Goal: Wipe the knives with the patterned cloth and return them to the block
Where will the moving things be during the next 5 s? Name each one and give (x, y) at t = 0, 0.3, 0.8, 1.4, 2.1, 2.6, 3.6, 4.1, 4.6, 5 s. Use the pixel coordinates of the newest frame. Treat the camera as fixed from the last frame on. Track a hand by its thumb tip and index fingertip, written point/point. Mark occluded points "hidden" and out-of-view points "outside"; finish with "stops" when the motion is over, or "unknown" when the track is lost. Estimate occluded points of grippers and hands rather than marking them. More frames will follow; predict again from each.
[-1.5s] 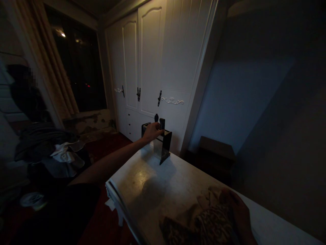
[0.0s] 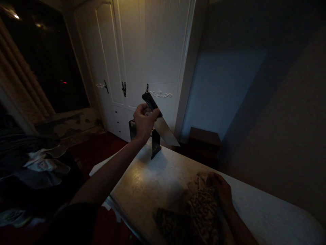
black-handled steel cleaver: (160, 122) (173, 145) (191, 156) (198, 170) (201, 170) (205, 168) (203, 163) (203, 161) (207, 166) (211, 161)
brown patterned cloth: (198, 208) (197, 214) (196, 217) (195, 221) hidden hidden (196, 209) (205, 209) (205, 206) (199, 208)
left hand: (157, 109)/(152, 108) (166, 133)/(162, 136) (175, 152)/(170, 152) (180, 163)/(179, 164) (184, 167)/(185, 164) (186, 165)/(190, 169) (195, 172)/(191, 179) (195, 171)/(191, 178) (198, 176)/(196, 185) (197, 174)/(195, 183)
right hand: (210, 174)/(209, 173) (210, 173)/(209, 173) (213, 173)/(213, 173) (218, 179)/(214, 178) unknown

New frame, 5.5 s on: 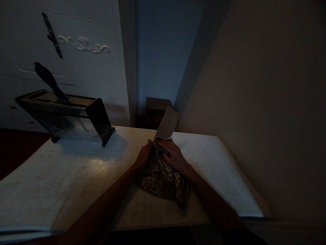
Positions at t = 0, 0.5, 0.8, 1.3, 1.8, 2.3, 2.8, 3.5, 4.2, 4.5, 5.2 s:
black-handled steel cleaver: (162, 131) (164, 129) (168, 132) (166, 132) (164, 130) (172, 134) (173, 133) (162, 133) (162, 133) (164, 134) (161, 142)
brown patterned cloth: (166, 176) (166, 175) (166, 175) (166, 176) (165, 175) (165, 177) (167, 174) (168, 173) (168, 178) (168, 179) (171, 170)
left hand: (151, 139)/(153, 153) (155, 141)/(156, 149) (158, 143)/(157, 153) (162, 147)/(157, 152) (160, 146)/(155, 150) (163, 152)/(161, 154) (164, 153)/(161, 155) (160, 148)/(155, 151) (158, 148)/(152, 150) (159, 150)/(154, 152) (153, 150)/(149, 153)
right hand: (163, 152)/(157, 143) (169, 144)/(168, 136) (166, 147)/(161, 139) (164, 148)/(160, 144) (169, 144)/(170, 137) (168, 146)/(165, 139) (175, 142)/(172, 134) (175, 141)/(172, 135) (169, 147)/(164, 141) (169, 148)/(163, 141) (181, 139)/(178, 133)

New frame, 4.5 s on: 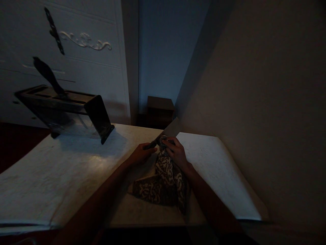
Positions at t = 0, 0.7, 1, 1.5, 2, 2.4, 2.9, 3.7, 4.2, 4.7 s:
black-handled steel cleaver: (164, 133) (160, 141) (158, 140) (159, 144) (159, 146) (159, 144) (158, 142) (162, 135) (162, 140) (163, 144)
brown patterned cloth: (166, 178) (169, 170) (169, 169) (169, 170) (169, 170) (170, 169) (170, 167) (158, 181) (166, 168) (169, 163)
left hand: (157, 149)/(152, 151) (152, 149)/(147, 152) (149, 147)/(143, 150) (151, 152)/(146, 155) (152, 154)/(148, 157) (152, 152)/(147, 155) (151, 149)/(146, 152) (152, 151)/(152, 146) (149, 151)/(151, 145) (153, 151)/(155, 148)
right hand: (168, 147)/(162, 141) (181, 139)/(178, 133) (182, 139)/(180, 134) (178, 142)/(175, 136) (181, 139)/(179, 132) (183, 139)/(181, 134) (187, 139)/(185, 136) (164, 150)/(158, 142) (181, 140)/(179, 131) (188, 136)/(188, 129)

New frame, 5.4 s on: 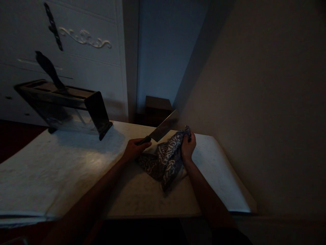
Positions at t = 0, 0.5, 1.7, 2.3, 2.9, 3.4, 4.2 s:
brown patterned cloth: (168, 159) (164, 160) (157, 169) (156, 171) (156, 171) (157, 167) (161, 167)
left hand: (152, 143)/(149, 144) (152, 143)/(149, 147) (149, 138)/(152, 139) (152, 145)/(152, 138) (150, 143)/(150, 137) (149, 145)/(151, 140) (152, 150)/(155, 145)
right hand: (187, 135)/(188, 130) (180, 136)/(182, 130) (163, 142)/(161, 133) (161, 144)/(156, 137) (165, 142)/(161, 138) (169, 140)/(167, 132) (175, 136)/(173, 127)

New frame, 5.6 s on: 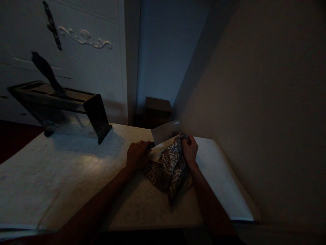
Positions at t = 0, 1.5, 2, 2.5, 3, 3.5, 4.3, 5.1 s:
black-handled steel cleaver: (160, 135) (165, 138) (159, 131) (153, 126) (155, 121) (161, 128) (169, 128) (179, 128)
brown patterned cloth: (170, 167) (163, 174) (161, 174) (161, 169) (153, 183) (155, 190) (156, 183) (163, 179)
left hand: (150, 149)/(151, 143) (152, 153)/(156, 146) (151, 148)/(151, 142) (149, 142)/(147, 137) (154, 143)/(151, 138) (155, 147)/(154, 140) (155, 145)/(152, 138) (158, 146)/(156, 151)
right hand: (184, 138)/(183, 136) (169, 141)/(171, 137) (163, 145)/(161, 140) (171, 137)/(170, 135) (163, 140)/(159, 138) (158, 143)/(156, 141) (166, 139)/(164, 137) (178, 135)/(175, 135)

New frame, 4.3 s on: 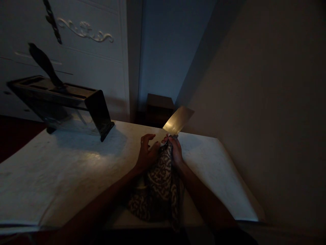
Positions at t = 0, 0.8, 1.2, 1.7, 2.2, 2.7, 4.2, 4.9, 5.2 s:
black-handled steel cleaver: (173, 127) (183, 126) (179, 126) (179, 126) (186, 127) (185, 128) (168, 135) stops
brown patterned cloth: (160, 182) (167, 178) (166, 182) (165, 182) (167, 181) (165, 182) (160, 194) (162, 182) (163, 181)
left hand: (158, 144)/(155, 136) (162, 145)/(160, 150) (168, 156)/(171, 150) (168, 157)/(168, 143) (170, 159)/(173, 147) (155, 141)/(154, 138) (156, 152)/(155, 148) (154, 147)/(153, 140) (154, 146)/(150, 138)
right hand: (169, 137)/(168, 136) (183, 133)/(179, 133) (176, 136)/(174, 137) (176, 136)/(173, 136) (179, 136)/(178, 136) (176, 137)/(176, 136) (165, 141)/(162, 143) (174, 139)/(174, 141) (176, 139)/(176, 141)

